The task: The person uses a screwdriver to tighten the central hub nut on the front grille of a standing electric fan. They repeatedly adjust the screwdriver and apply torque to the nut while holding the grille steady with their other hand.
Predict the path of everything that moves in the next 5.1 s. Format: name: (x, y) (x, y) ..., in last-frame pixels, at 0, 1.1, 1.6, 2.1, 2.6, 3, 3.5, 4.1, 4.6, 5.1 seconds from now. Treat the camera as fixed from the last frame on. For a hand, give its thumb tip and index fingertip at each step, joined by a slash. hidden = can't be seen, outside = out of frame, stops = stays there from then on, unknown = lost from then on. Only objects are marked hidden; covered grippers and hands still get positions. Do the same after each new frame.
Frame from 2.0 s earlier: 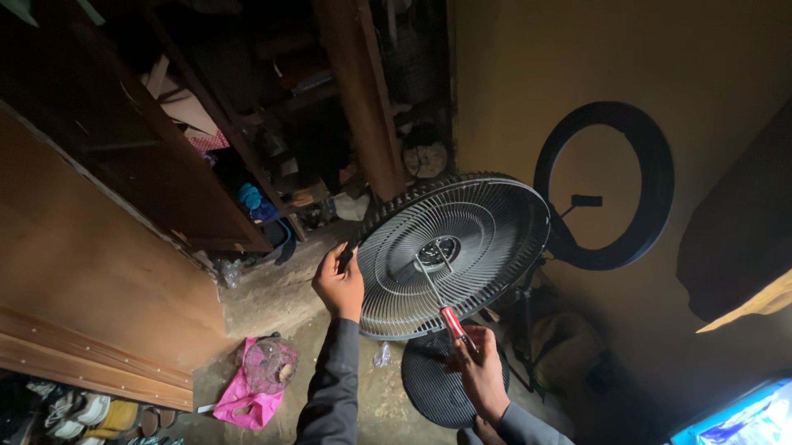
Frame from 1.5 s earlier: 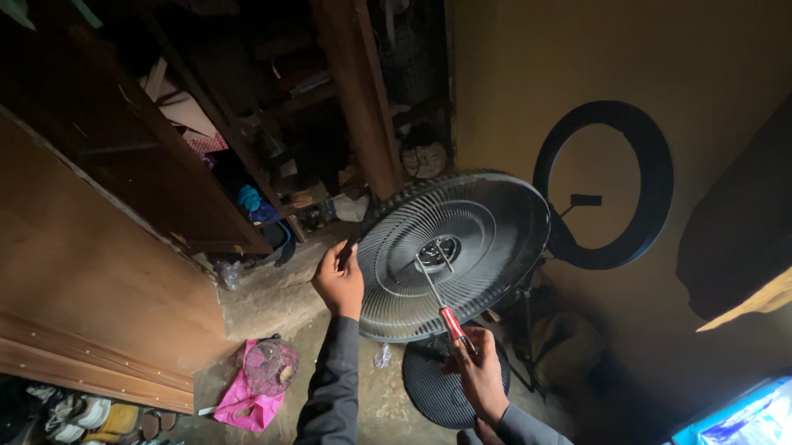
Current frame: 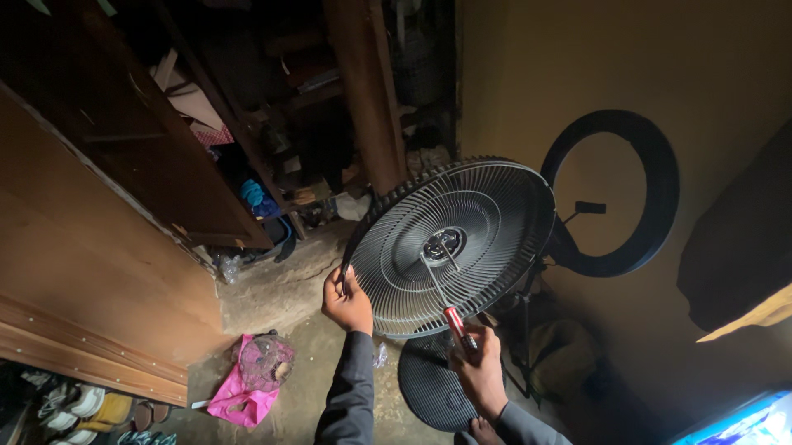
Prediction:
right hand: (454, 344)/(469, 329) (466, 341)/(472, 329) (470, 337)/(480, 314) (475, 332)/(487, 315) (476, 334)/(482, 321) (477, 331)/(479, 331) (471, 337)/(480, 334) (471, 335)/(470, 336) (473, 333)/(475, 332) (467, 337)/(480, 331)

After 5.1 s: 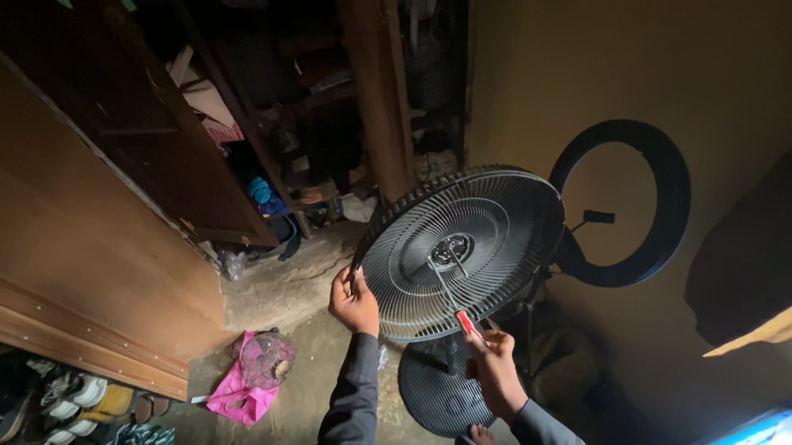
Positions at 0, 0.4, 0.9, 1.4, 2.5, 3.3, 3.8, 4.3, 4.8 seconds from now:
red-handled screwdriver: (460, 315) (459, 315) (461, 308) (457, 308) (455, 308) (461, 317) (468, 334) (484, 363) (494, 415)
black standing fan with wire grille: (455, 252) (455, 250) (453, 249) (454, 249) (453, 247) (457, 254) (465, 263) (469, 265) (468, 273)
left hand: (356, 270)/(352, 267) (357, 270)/(351, 266) (357, 270)/(352, 266) (358, 270)/(352, 266) (359, 271)/(353, 265) (357, 271)/(353, 268) (365, 286)/(360, 280) (372, 296)/(365, 288) (382, 301)/(371, 291)
right hand: (471, 340)/(485, 334) (470, 342)/(480, 337) (475, 332)/(481, 325) (473, 326)/(468, 322) (475, 327)/(463, 324) (482, 339)/(466, 335) (489, 361)/(470, 355) (507, 396)/(492, 389) outside/(503, 436)

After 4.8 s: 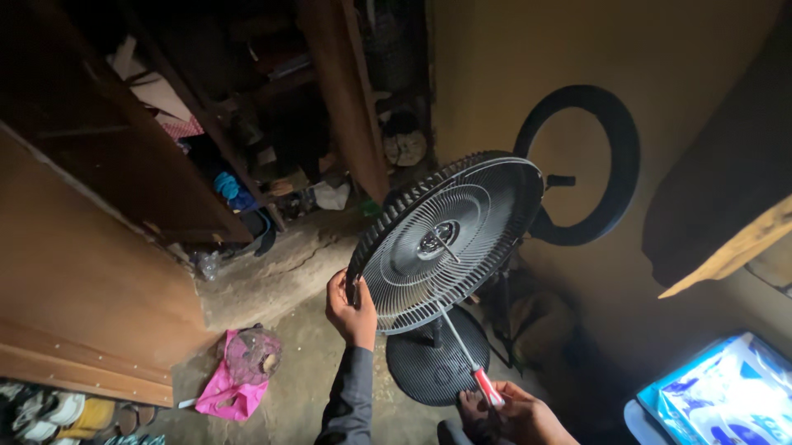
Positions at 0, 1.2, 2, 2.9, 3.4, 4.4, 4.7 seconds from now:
red-handled screwdriver: (478, 372) (540, 373) (539, 368) (531, 382) (510, 368) (513, 349) (529, 348)
black standing fan with wire grille: (442, 240) (473, 258) stops
left hand: (359, 277)/(348, 269) (541, 358)/(551, 361) (545, 366)/(549, 380) (529, 353)/(539, 359) (497, 352)/(509, 351) (449, 302)/(453, 300) (448, 285)/(451, 284)
right hand: (504, 407)/(487, 390) (562, 421)/(556, 387) (728, 404)/(744, 405) (563, 364)/(562, 360) (516, 353)/(518, 348) (530, 377)/(524, 358) (550, 375)/(541, 356)

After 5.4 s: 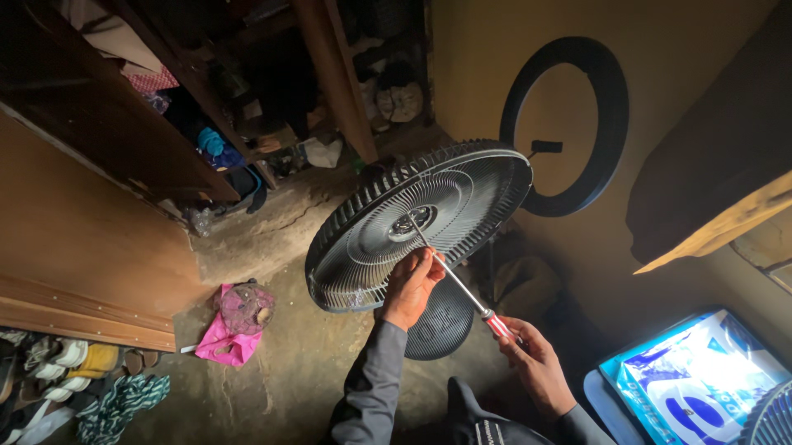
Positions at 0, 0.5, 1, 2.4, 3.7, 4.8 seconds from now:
red-handled screwdriver: (488, 315) (493, 306) (479, 316) (478, 313) (472, 292) (468, 291)
left hand: (426, 254)/(433, 255) (429, 249)/(436, 251) (423, 245)/(431, 242) (428, 250)/(448, 232) (372, 276)/(369, 271) (370, 278)/(367, 272)
right hand: (500, 339)/(497, 323) (506, 335)/(513, 312) (495, 346)/(486, 329) (492, 343)/(484, 324) (484, 312)/(481, 305) (480, 311)/(477, 304)

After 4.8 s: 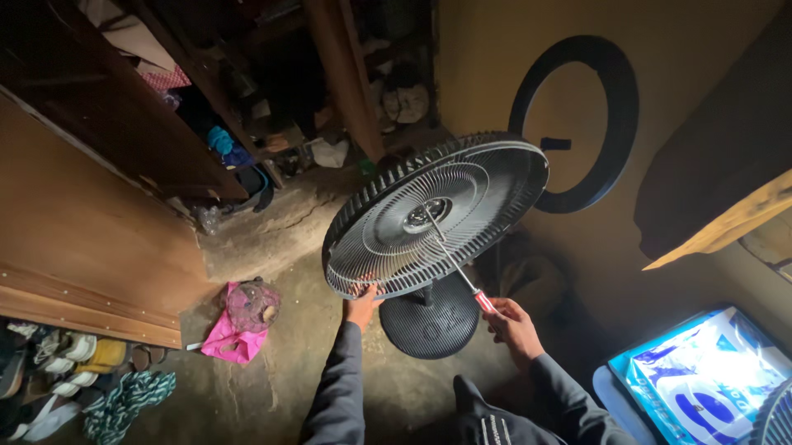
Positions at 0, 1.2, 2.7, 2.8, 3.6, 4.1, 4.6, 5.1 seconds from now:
red-handled screwdriver: (476, 293) (470, 280) (460, 256) (460, 254) (457, 250) (452, 245) (462, 245) (460, 248)
black standing fan with wire grille: (432, 215) (430, 204) (423, 197) stops
left hand: (377, 279)/(375, 272) (388, 279)/(387, 273) (386, 276)/(381, 270) (392, 276)/(389, 269) (388, 274)/(387, 268) (387, 273)/(390, 274) (388, 273)/(389, 271) (392, 274)/(396, 277)
right hand: (489, 313)/(486, 306) (480, 301)/(479, 292) (476, 285)/(477, 273) (475, 280)/(480, 265) (473, 278)/(475, 258) (472, 282)/(467, 258) (481, 278)/(487, 254) (476, 279)/(489, 257)

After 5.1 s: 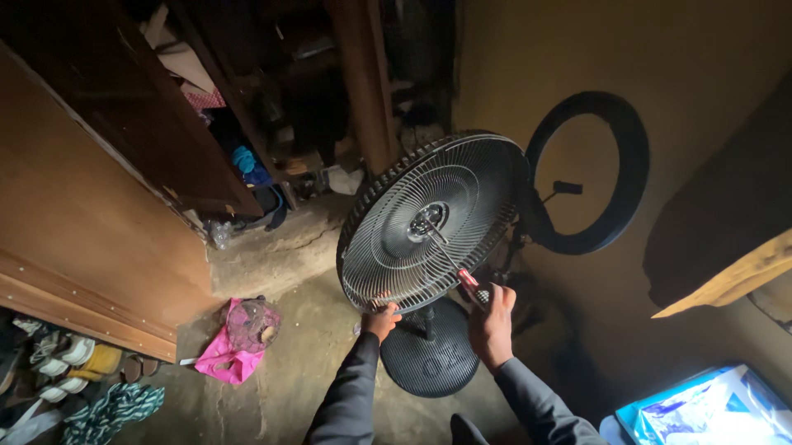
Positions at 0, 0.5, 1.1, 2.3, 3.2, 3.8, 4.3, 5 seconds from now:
right hand: (478, 306)/(492, 285) (481, 302)/(486, 288) (485, 294)/(481, 295) (488, 295)/(497, 290) (480, 295)/(499, 288) (480, 295)/(491, 280) (485, 293)/(495, 282) (480, 298)/(474, 278)

